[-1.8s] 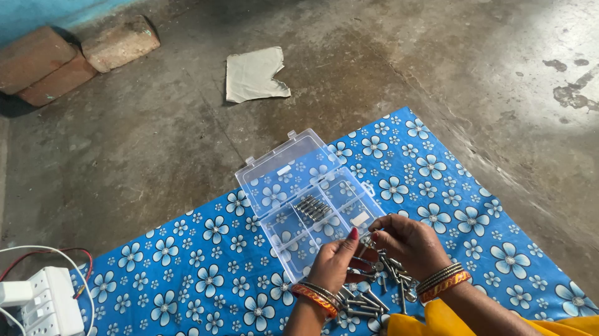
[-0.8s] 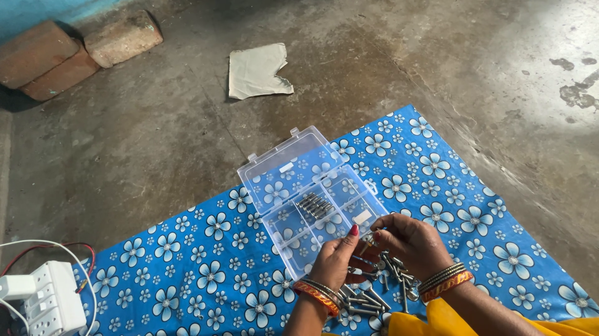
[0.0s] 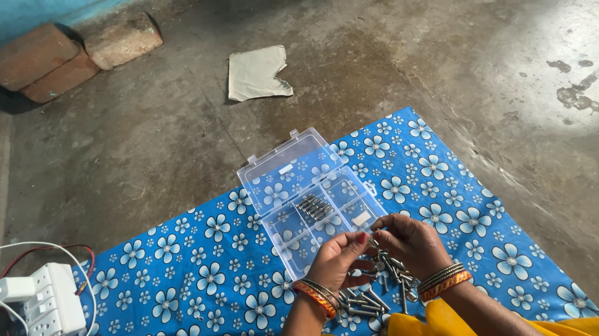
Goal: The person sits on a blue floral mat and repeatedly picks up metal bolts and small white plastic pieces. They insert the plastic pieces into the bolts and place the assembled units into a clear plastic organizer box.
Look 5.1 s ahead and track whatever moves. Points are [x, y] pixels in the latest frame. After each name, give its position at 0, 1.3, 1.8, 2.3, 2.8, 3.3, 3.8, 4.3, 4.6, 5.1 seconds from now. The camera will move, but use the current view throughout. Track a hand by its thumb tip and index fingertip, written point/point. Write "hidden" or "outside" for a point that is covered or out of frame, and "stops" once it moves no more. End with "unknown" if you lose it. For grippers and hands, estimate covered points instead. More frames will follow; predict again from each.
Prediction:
long metal bolt with nut: [371, 243] [369, 240] [367, 229] [375, 229] [373, 229] [374, 228] [373, 227] [374, 230] stops
left hand: [362, 235]/[368, 241] [374, 251]/[374, 234] [367, 240]/[356, 209] [370, 242]/[359, 211] [369, 246]/[366, 212] [369, 246]/[369, 220] [370, 251]/[369, 221] [373, 246]/[357, 211] [376, 248]/[354, 210] [373, 246]/[353, 206]
right hand: [377, 235]/[374, 231] [375, 238]/[376, 234] [369, 240]/[370, 234] [373, 243]/[369, 237] [366, 241]/[370, 233] [370, 242]/[374, 235] [377, 236]/[370, 232] [377, 240]/[376, 239] stops

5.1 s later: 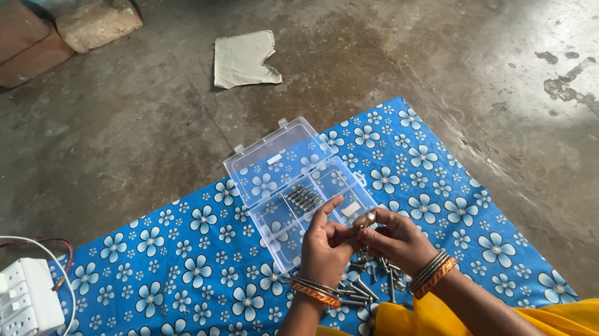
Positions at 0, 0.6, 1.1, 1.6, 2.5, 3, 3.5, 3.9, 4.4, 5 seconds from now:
long metal bolt with nut: [367, 222] [358, 224] [366, 231] [364, 235] [365, 231] [362, 231] [345, 228] [347, 228] [347, 230] hidden
left hand: [362, 237]/[342, 198] [364, 234]/[343, 200] [349, 227]/[349, 218] [347, 224]/[344, 243] [351, 229]/[349, 226] [350, 227]/[350, 226] [350, 232]/[349, 223] [349, 229]/[349, 222] [345, 234]/[347, 226] [299, 210]/[296, 208]

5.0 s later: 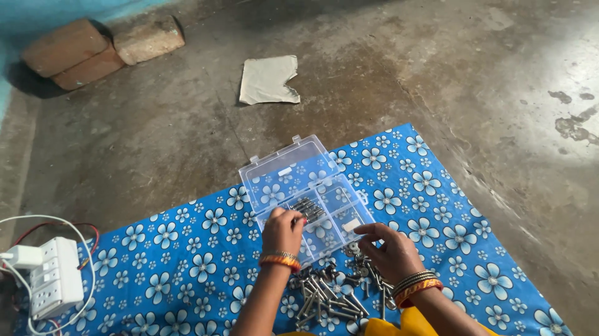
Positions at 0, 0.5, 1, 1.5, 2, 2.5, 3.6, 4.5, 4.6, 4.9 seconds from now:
left hand: [302, 220]/[299, 218] [307, 220]/[305, 217] [312, 218]/[311, 216] [301, 224]/[300, 222] [303, 224]/[304, 222] [304, 226]/[306, 223] [298, 218]/[296, 214] [341, 259]/[333, 234] [339, 257]/[331, 233] [333, 249]/[326, 225]
right hand: [362, 245]/[359, 232] [360, 244]/[355, 235] [359, 245]/[354, 238] [360, 245]/[355, 238] [358, 247]/[353, 241] [360, 246]/[355, 240] [360, 245]/[355, 238] [369, 228]/[363, 221] [370, 225]/[365, 220] [372, 226]/[369, 222]

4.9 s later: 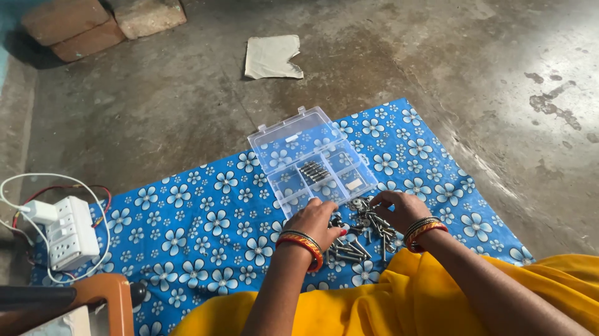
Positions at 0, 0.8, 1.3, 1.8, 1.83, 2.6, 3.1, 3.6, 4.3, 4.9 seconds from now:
long metal bolt: hidden hidden hidden [373, 258] [371, 256] [348, 233] [347, 230] [351, 203] [319, 196] [343, 220]
left hand: [342, 231]/[333, 207] [329, 222]/[331, 214] [345, 228]/[345, 222] [362, 254]/[362, 240] [365, 255]/[366, 239] [340, 218]/[339, 216] [348, 224]/[349, 222] [343, 200]/[343, 197] [311, 193]/[311, 189] [333, 220]/[331, 215]
right hand: [377, 209]/[373, 204] [383, 255]/[379, 256] [379, 280]/[394, 280] [380, 262]/[388, 260] [379, 259]/[387, 256] [375, 270]/[357, 257] [373, 257]/[369, 246] [364, 235]/[362, 231] [358, 162]/[353, 159] [370, 219]/[366, 214]

